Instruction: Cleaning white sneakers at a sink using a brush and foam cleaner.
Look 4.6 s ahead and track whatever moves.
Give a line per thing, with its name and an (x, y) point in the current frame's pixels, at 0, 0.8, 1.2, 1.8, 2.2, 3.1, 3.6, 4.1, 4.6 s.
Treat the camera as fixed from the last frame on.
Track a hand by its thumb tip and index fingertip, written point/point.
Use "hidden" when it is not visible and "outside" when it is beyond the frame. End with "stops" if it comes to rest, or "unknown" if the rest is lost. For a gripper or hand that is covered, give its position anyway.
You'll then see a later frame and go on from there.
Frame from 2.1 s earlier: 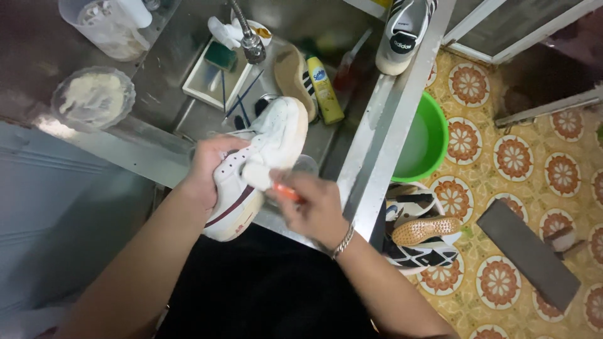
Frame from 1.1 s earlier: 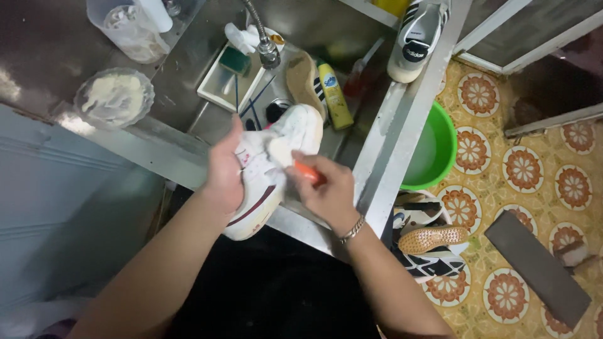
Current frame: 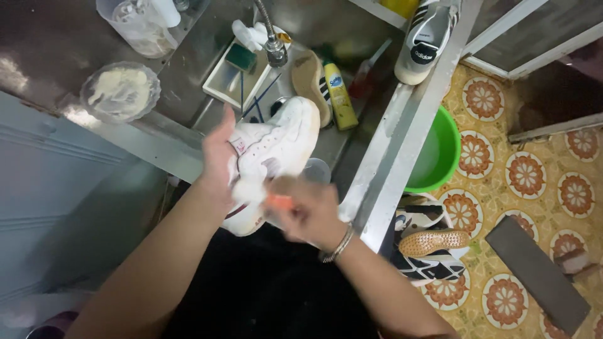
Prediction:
white sneaker with maroon swoosh: (269, 162) (266, 159) (260, 160) (259, 161) (257, 162) (250, 160) (256, 166) stops
orange-handled white brush: (269, 198) (251, 210) (270, 189) (278, 175) (280, 166) (296, 186) (295, 199) (284, 227) (302, 193)
left hand: (229, 104)/(283, 124) (225, 100)/(277, 121) (212, 99)/(268, 117) (221, 100)/(287, 124) (213, 104)/(272, 122) (227, 160)/(245, 141) (235, 161)/(251, 149) (235, 162)/(251, 140) (241, 168)/(252, 147)
right hand: (274, 200)/(271, 188) (262, 200)/(261, 191) (267, 197)/(266, 185) (275, 191)/(267, 187) (274, 182)/(273, 171) (290, 204)/(294, 192) (285, 211)/(290, 196) (287, 225)/(290, 206) (295, 209)/(302, 201)

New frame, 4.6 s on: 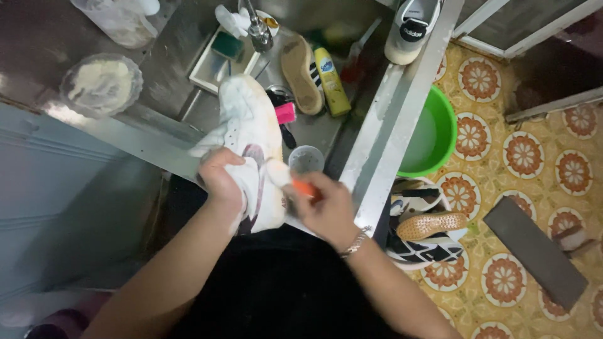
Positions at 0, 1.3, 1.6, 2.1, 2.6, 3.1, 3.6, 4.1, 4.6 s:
white sneaker with maroon swoosh: (251, 153) (241, 147) (231, 142) (250, 143) stops
orange-handled white brush: (293, 182) (316, 145) (314, 156) (311, 176) (297, 198) (324, 182) (299, 202) (295, 208) (325, 184)
left hand: (231, 158)/(242, 137) (225, 181)/(238, 157) (243, 203)/(227, 168) (291, 199)/(281, 183) (290, 207)/(277, 181) (293, 208)/(277, 185) (291, 210)/(279, 191) (286, 208)/(273, 181) (282, 211)/(281, 189)
right hand: (287, 198)/(294, 190) (323, 156)/(323, 142) (298, 170)/(300, 170) (310, 182)/(316, 170) (295, 203)/(303, 190) (317, 195)/(317, 183) (302, 206)/(304, 191) (301, 211)/(302, 197) (318, 198)/(317, 187)

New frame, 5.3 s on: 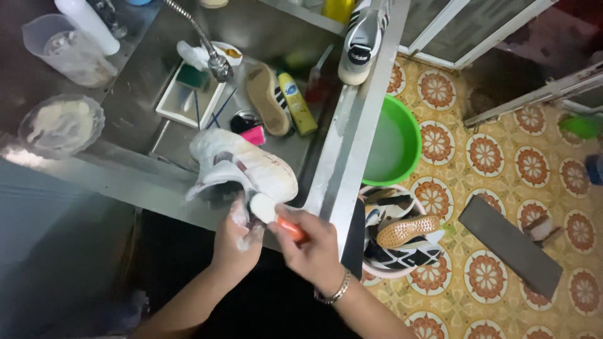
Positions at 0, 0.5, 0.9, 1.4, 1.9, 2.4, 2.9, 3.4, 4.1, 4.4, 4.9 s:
white sneaker with maroon swoosh: (245, 169) (249, 178) (250, 175) (250, 174) (266, 176) (244, 168) (237, 163) (234, 156) (229, 162) (227, 162) (230, 154)
orange-handled white brush: (279, 220) (298, 208) (296, 220) (285, 224) (328, 177) (324, 164) (282, 183) (257, 193) (275, 164) (276, 158) (252, 182)
left hand: (268, 220)/(263, 192) (266, 227)/(263, 194) (267, 229)/(262, 197) (270, 227)/(266, 198) (269, 211)/(272, 182) (231, 191)/(238, 179) (223, 185)/(229, 172) (220, 187)/(227, 172) (215, 194)/(219, 164) (215, 190)/(223, 166) (222, 194)/(226, 166)
right hand: (286, 223)/(288, 207) (296, 219)/(299, 204) (299, 224)/(300, 211) (292, 227)/(294, 214) (319, 193)/(325, 186) (312, 174)/(322, 162) (284, 184)/(288, 163) (269, 192)/(267, 170) (277, 171)/(273, 152) (275, 168)/(275, 146) (266, 186)/(265, 163)

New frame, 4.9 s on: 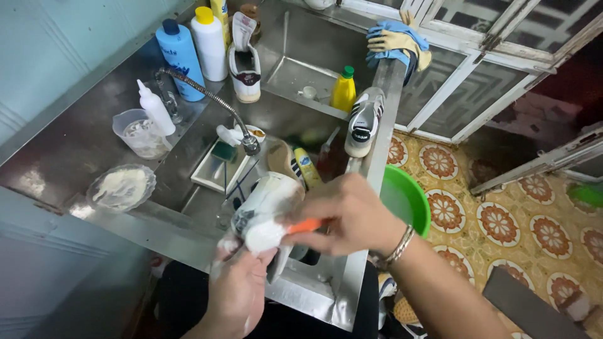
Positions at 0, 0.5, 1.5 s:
white sneaker with maroon swoosh: (267, 209) (265, 216) (243, 212)
orange-handled white brush: (288, 230) (317, 182) (275, 234)
left hand: (258, 242)/(263, 219) (255, 242)/(260, 218) (227, 231)/(233, 212)
right hand: (299, 234)/(299, 215) (310, 211)/(310, 189) (279, 234)/(284, 216)

